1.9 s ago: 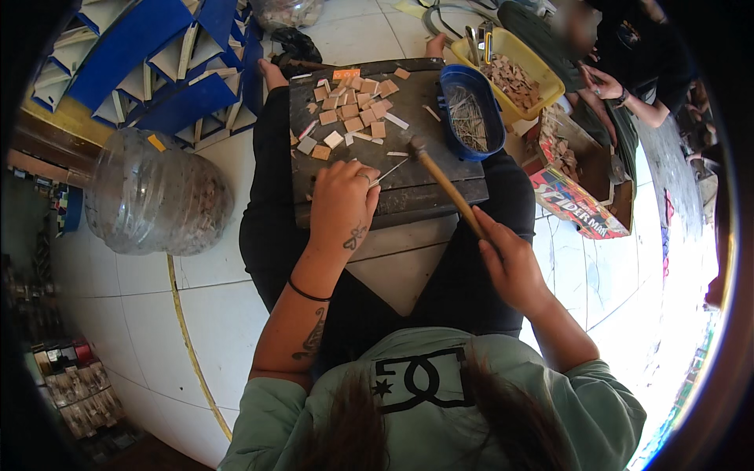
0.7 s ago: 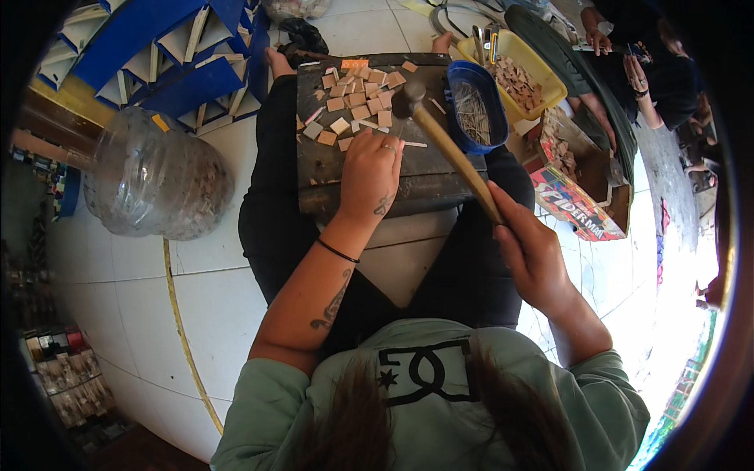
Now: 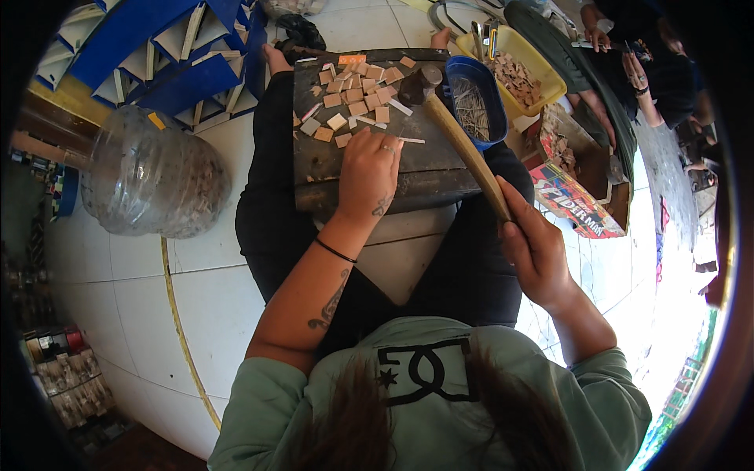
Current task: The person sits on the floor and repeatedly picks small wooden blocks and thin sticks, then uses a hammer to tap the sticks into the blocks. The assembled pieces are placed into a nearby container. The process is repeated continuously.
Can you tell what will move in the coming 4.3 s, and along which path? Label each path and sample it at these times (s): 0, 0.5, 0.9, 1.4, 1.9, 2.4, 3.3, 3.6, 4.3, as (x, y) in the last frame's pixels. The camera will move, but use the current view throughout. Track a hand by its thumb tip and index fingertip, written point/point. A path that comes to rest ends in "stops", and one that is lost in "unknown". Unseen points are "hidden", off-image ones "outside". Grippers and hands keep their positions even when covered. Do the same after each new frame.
hammer with wooden handle and red grip: (470, 153) (471, 156) (461, 166) (443, 152) stops
small wooden block: hidden hidden hidden hidden hidden (339, 122) (387, 131) (392, 149) (393, 149)
thin stick: hidden hidden hidden hidden hidden hidden hidden (416, 152) (396, 141)
left hand: (402, 143)/(395, 146) (400, 145)/(394, 148) (400, 145)/(393, 148) (404, 167)/(402, 166) (416, 176)/(418, 150) (341, 132)/(336, 116) (389, 136)/(385, 129) (395, 156)/(391, 148) (395, 156)/(389, 149)
right hand: (504, 230)/(496, 182) (501, 230)/(494, 182) (496, 230)/(490, 183) (460, 180)/(469, 138) (545, 67)/(539, 62) (509, 86)/(507, 73) (471, 90)/(463, 78) (417, 144)/(410, 127) (403, 140)/(404, 135)

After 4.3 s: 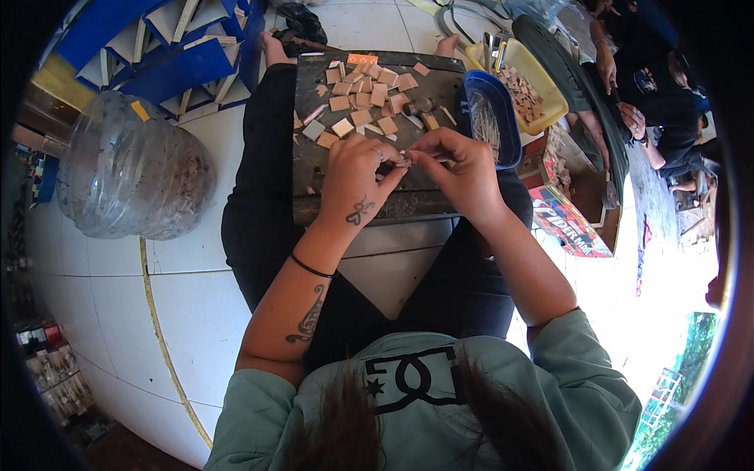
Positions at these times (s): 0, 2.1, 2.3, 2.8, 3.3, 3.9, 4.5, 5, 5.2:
thin stick: (406, 155) (406, 153) (405, 153) (405, 153) (406, 152) (423, 150) (410, 155) stops
right hand: (414, 155)/(415, 149) (415, 152)/(415, 149) (415, 153)/(416, 148) (414, 154)/(415, 148) (412, 151)/(414, 146) (430, 150)/(431, 145) (418, 157)/(417, 150) stops

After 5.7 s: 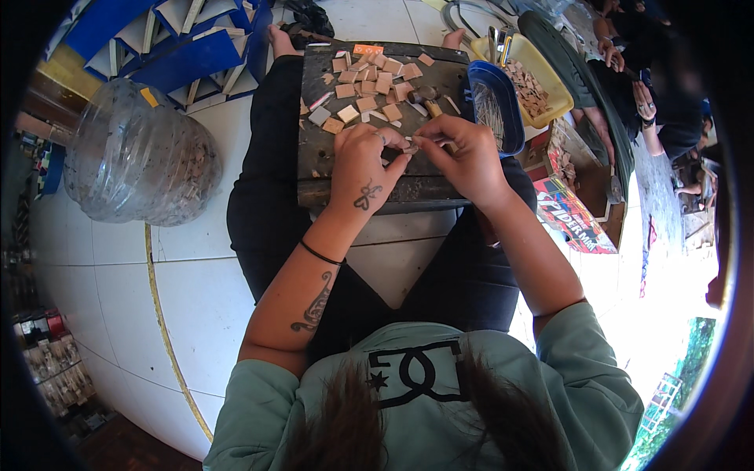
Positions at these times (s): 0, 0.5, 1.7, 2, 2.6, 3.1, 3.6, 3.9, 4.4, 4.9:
hammer with wooden handle and red grip: (457, 157) (457, 157) (457, 157) (459, 154) (485, 161) (489, 163) (458, 162) stops
small wooden block: (409, 150) (406, 145) (407, 146) (407, 146) (406, 145) (415, 157) (425, 170) (431, 179) (426, 173) (426, 180)
thin stick: (413, 141) (420, 138) hidden hidden hidden hidden hidden (438, 165) (432, 159) (435, 166)
left hand: (405, 156)/(402, 147) (410, 152)/(409, 142) (412, 150)/(403, 150) (412, 147)/(401, 150) (413, 146)/(401, 148) (411, 150)/(400, 153) (412, 151)/(407, 152) (427, 184)/(423, 182) (425, 176)/(430, 186) (428, 186)/(429, 192)
right hand: (419, 142)/(421, 135) (427, 133)/(428, 126) (424, 156)/(431, 130) (477, 208)/(483, 168) (518, 241)/(516, 203) (521, 247)/(520, 208) (480, 214)/(485, 181) (463, 184)/(471, 156) (445, 148)/(440, 154) (446, 148)/(441, 157)

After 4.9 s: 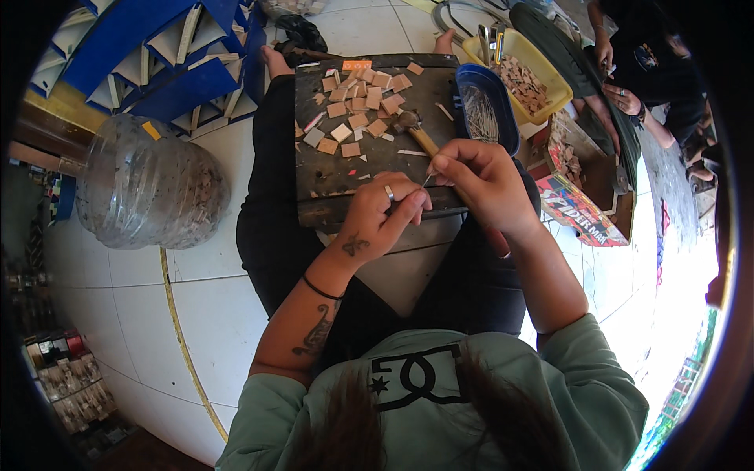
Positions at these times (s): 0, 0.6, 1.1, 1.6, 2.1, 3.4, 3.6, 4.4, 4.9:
hammer with wooden handle and red grip: (447, 168) (447, 168) (447, 168) (447, 168) (449, 170) (465, 175) (467, 173) (465, 180) (465, 180)
small wooden block: (421, 192) (406, 204) (419, 186) (420, 164) (400, 156) hidden hidden hidden hidden
thin stick: (428, 178) (422, 180) (426, 176) (423, 154) hidden hidden hidden hidden hidden
left hand: (423, 198)/(425, 204) (421, 184)/(426, 197) (417, 184)/(428, 207) (417, 169)/(421, 168) (403, 157)/(394, 157) (400, 150)/(393, 156) stops
right hand: (436, 159)/(433, 169) (439, 149)/(447, 158) (434, 153)/(428, 171) (427, 148)/(434, 151) (467, 212)/(467, 172) (508, 224)/(499, 174) (505, 227)/(492, 181) stops

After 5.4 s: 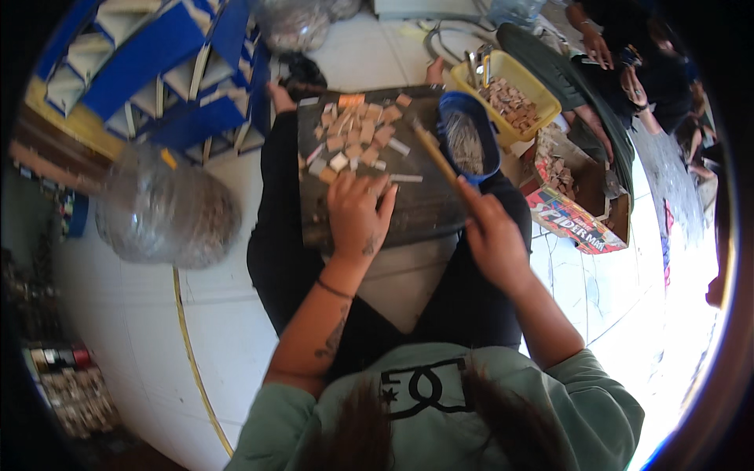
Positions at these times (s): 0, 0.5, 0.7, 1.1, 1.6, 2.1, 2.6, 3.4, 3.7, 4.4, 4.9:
hammer with wooden handle and red grip: (447, 168) (434, 188) stops
left hand: (389, 187)/(386, 180) (411, 212)/(406, 204) (415, 204)/(415, 190) (274, 191)/(267, 174) (261, 223)/(251, 217) (272, 215)/(255, 216) (269, 214)/(249, 231) (185, 291)/(150, 297) (193, 341)/(153, 328) (321, 301)/(278, 285) (328, 356)/(296, 339)
right hand: (471, 222)/(463, 179) (429, 222)/(433, 186) (439, 202)/(442, 187) unknown

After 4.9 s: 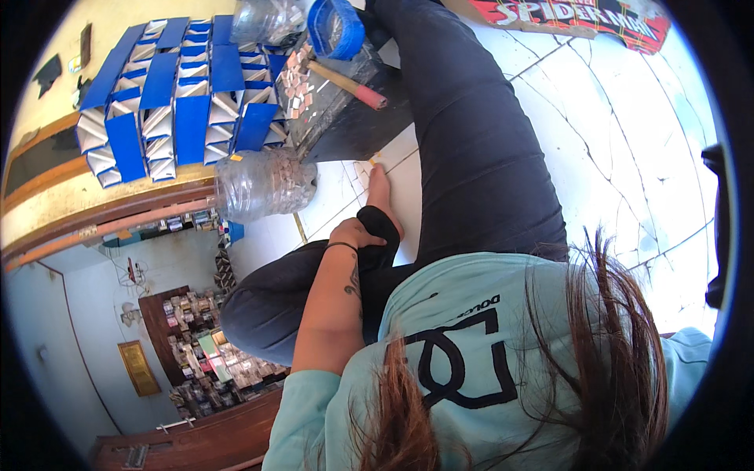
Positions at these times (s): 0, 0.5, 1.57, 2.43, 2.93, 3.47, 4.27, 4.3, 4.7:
left hand: (384, 246)/(363, 237) (429, 207)/(412, 168) (483, 199)/(482, 183) (455, 200)/(460, 175) (447, 194)/(441, 163) (452, 172)/(440, 133) (486, 190)/(493, 164) stops
right hand: (546, 222)/(540, 192) (406, 61)/(391, 29) (451, 153)/(451, 129) (553, 180)/(557, 157) (564, 219)/(569, 197) (571, 168)/(571, 144) (353, 17)/(338, 13) (356, 16)/(341, 13) (370, 8)/(363, 8)

